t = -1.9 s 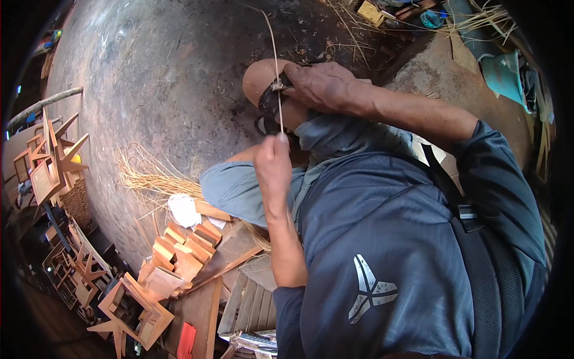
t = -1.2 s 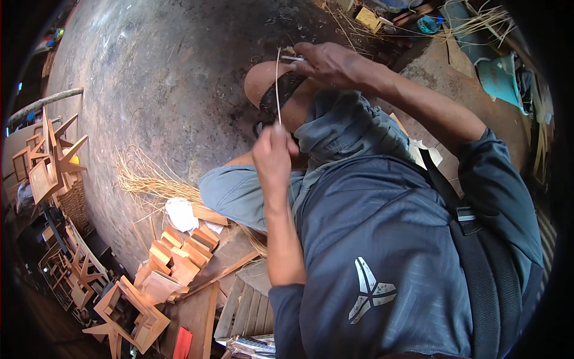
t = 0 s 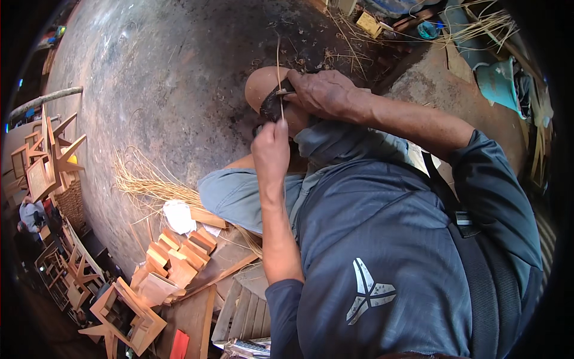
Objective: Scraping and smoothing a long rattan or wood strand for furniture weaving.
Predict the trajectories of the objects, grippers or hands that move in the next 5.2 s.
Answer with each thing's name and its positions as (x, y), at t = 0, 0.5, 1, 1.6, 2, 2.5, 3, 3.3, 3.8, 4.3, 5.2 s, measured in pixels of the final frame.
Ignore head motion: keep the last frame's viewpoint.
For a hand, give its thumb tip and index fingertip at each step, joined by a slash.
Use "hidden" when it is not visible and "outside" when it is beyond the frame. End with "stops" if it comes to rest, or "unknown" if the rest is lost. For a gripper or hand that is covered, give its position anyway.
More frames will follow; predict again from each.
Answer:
long thin rattan strand: (282, 106) (293, 152) (281, 87) (284, 148) (284, 87) (284, 149) (281, 97) (286, 108) (283, 112) (284, 133) (287, 157)
wooden-handled knife: (287, 93) (293, 78) (288, 92) (291, 92) (290, 94) (290, 90) (300, 59) (290, 88) (289, 91) (289, 93) (351, 96)
left hand: (281, 123)/(278, 136) (278, 227)/(284, 238) (283, 107)/(283, 122) (285, 220)/(282, 223) (283, 108)/(280, 121) (284, 221)/(285, 237) (281, 118)/(290, 130) (289, 131)/(288, 143) (281, 129)/(285, 140) (281, 172)/(283, 190) (294, 239)/(294, 254)
right hand: (291, 101)/(300, 86) (290, 82)/(297, 69) (294, 95)/(302, 77) (294, 96)/(301, 80) (292, 100)/(303, 84) (292, 97)/(302, 82) (302, 66)/(305, 53) (298, 92)/(309, 80) (297, 94)/(302, 86) (298, 95)/(293, 81) (296, 102)/(303, 90)

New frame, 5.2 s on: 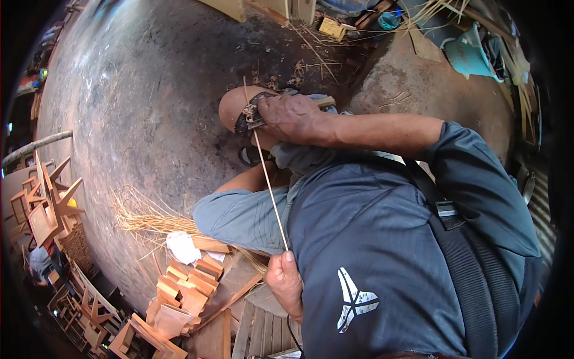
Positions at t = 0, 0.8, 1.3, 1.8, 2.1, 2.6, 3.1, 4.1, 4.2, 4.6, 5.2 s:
long thin rattan strand: (266, 175) (259, 251) (255, 113) (250, 107) (264, 152) (227, 173) (268, 143) (251, 116) (248, 104) (269, 163) (254, 104)
wooden-handled knife: (316, 104) (310, 98) (258, 102) (254, 104) (259, 104) (267, 55) (262, 91) (260, 84) (258, 98) (260, 102) (259, 106)
left hand: (287, 251)/(290, 265) (278, 336)/(278, 334) (256, 127)/(257, 137) (253, 119)/(257, 130) (273, 211)/(277, 225) (241, 242)/(250, 252) (274, 177)/(278, 188) (254, 138)/(263, 151) (250, 116)/(258, 127) (278, 237)/(282, 247) (255, 120)/(254, 130)
right hand: (265, 122)/(270, 108) (261, 103)/(264, 93) (260, 104)/(265, 90) (259, 103)/(264, 94) (267, 105)/(276, 93) (268, 57)/(266, 55) (264, 91)/(266, 77) (263, 88)/(263, 72) (261, 100)/(262, 81) (265, 104)/(273, 89) (270, 106)/(272, 103)

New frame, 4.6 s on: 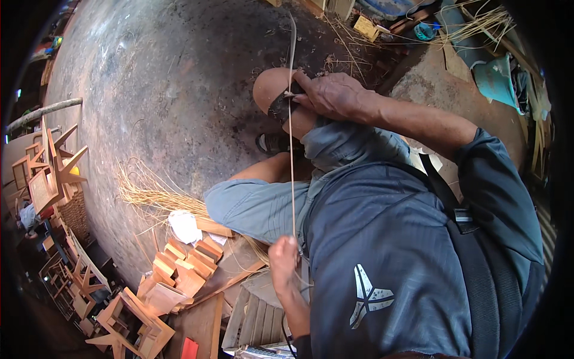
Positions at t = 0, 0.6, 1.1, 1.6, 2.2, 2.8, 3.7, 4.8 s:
long thin rattan strand: (291, 157) (287, 96) (283, 174) (255, 139) (288, 134) (296, 158) (295, 138) (292, 163)
wooden-handled knife: (294, 95) (292, 99) (293, 93) (360, 164) (347, 169) (351, 134) (339, 171) (339, 146)
left hand: (291, 233)/(293, 243) (287, 113)/(282, 122) (272, 263)/(275, 274) (262, 166)/(267, 162) (292, 179)/(299, 182) (290, 225)/(295, 226) (295, 170)/(302, 170) (290, 223)/(294, 224)
right hand: (300, 98)/(309, 84) (304, 101)/(306, 98) (299, 98)/(304, 80) (301, 150)/(297, 147) (298, 162)/(301, 164) (296, 129)/(301, 132) (297, 176)/(299, 172) (293, 149)/(296, 147)

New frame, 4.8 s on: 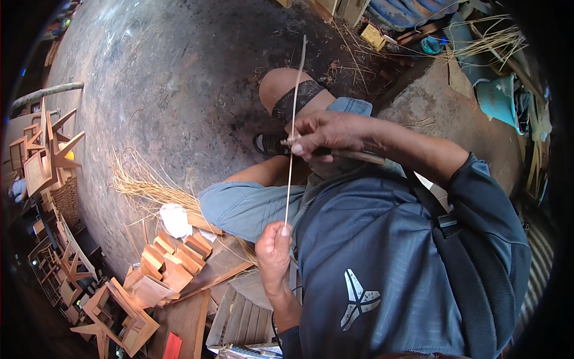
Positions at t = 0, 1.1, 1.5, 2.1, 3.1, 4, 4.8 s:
long thin rattan strand: (291, 166) (291, 165) (166, 184) (110, 127) (176, 94) (215, 128) (247, 179)
wooden-handled knife: (339, 153) (344, 120) (325, 144) (175, 102) (206, 84) (292, 148) (287, 177)
left hand: (284, 226)/(287, 226) (280, 216)/(281, 214) (177, 196)/(180, 192) (98, 202)/(98, 194) (176, 126)/(185, 122) (217, 139)/(222, 136) (252, 196)/(257, 196)
right hand: (293, 152)/(296, 151) (301, 111)/(305, 113) (257, 111)/(264, 129) (128, 66)/(131, 71) (172, 54)/(170, 57) (240, 134)/(233, 133) (246, 173)/(255, 176)

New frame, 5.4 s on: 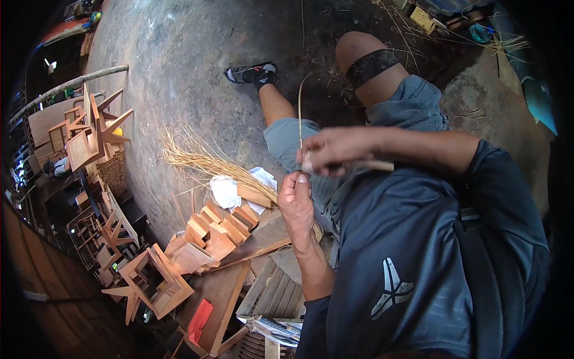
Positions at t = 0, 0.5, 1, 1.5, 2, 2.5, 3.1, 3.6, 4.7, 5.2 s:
long thin rattan strand: (300, 144) (301, 162) (291, 148) (301, 130) (296, 142) (292, 146) (293, 135) (295, 147) (294, 158) (295, 120)
wooden-handled knife: (357, 164) (354, 165) (338, 137) (355, 117) (356, 152) (341, 133) (345, 129) (354, 136) (343, 156) (339, 127)
left hand: (300, 173)/(305, 175) (300, 182)/(304, 183) (276, 201)/(269, 192) (294, 167)/(298, 167) (290, 173)/(295, 174) (285, 195)/(288, 196) (291, 158)/(296, 161) (287, 177)/(289, 177) (289, 181)/(292, 181) (274, 181)/(272, 175)
right hand: (302, 160)/(307, 161) (303, 164)/(308, 162) (297, 124)/(301, 126) (305, 104)/(304, 109) (302, 145)/(304, 144) (296, 123)/(298, 127) (298, 123)/(298, 124) (304, 117)/(306, 121) (295, 150)/(301, 152) (294, 117)/(301, 120)

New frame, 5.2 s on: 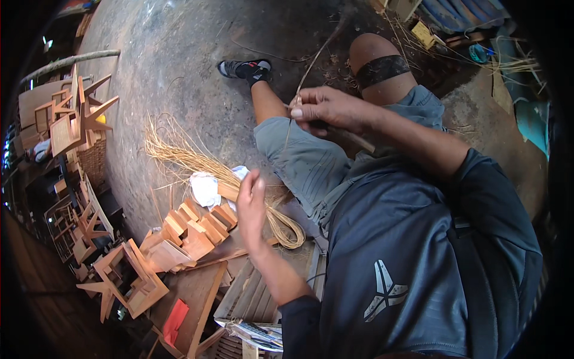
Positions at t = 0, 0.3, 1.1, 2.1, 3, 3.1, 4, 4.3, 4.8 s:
long thin rattan strand: (291, 121) (286, 138) (277, 147) (260, 127) (253, 101) (249, 105) (245, 144) (239, 134) (239, 114)
wooden-handled knife: (336, 131) (335, 142) (328, 147) (320, 87) (352, 3) outside (294, 138) (308, 69) (331, 5)
left hand: (261, 185)/(259, 179) (278, 156)/(284, 158) (270, 182)/(273, 183) (238, 193)/(243, 195) (204, 251)/(207, 254) (203, 258)/(206, 261) (239, 170)/(243, 173) (218, 224)/(220, 227) (208, 261)/(210, 266)
right hand: (290, 117)/(296, 122) (289, 124)/(296, 130) (283, 134)/(286, 138) (283, 65)/(281, 72) outside outside (250, 128)/(255, 136) (265, 55)/(263, 66) outside

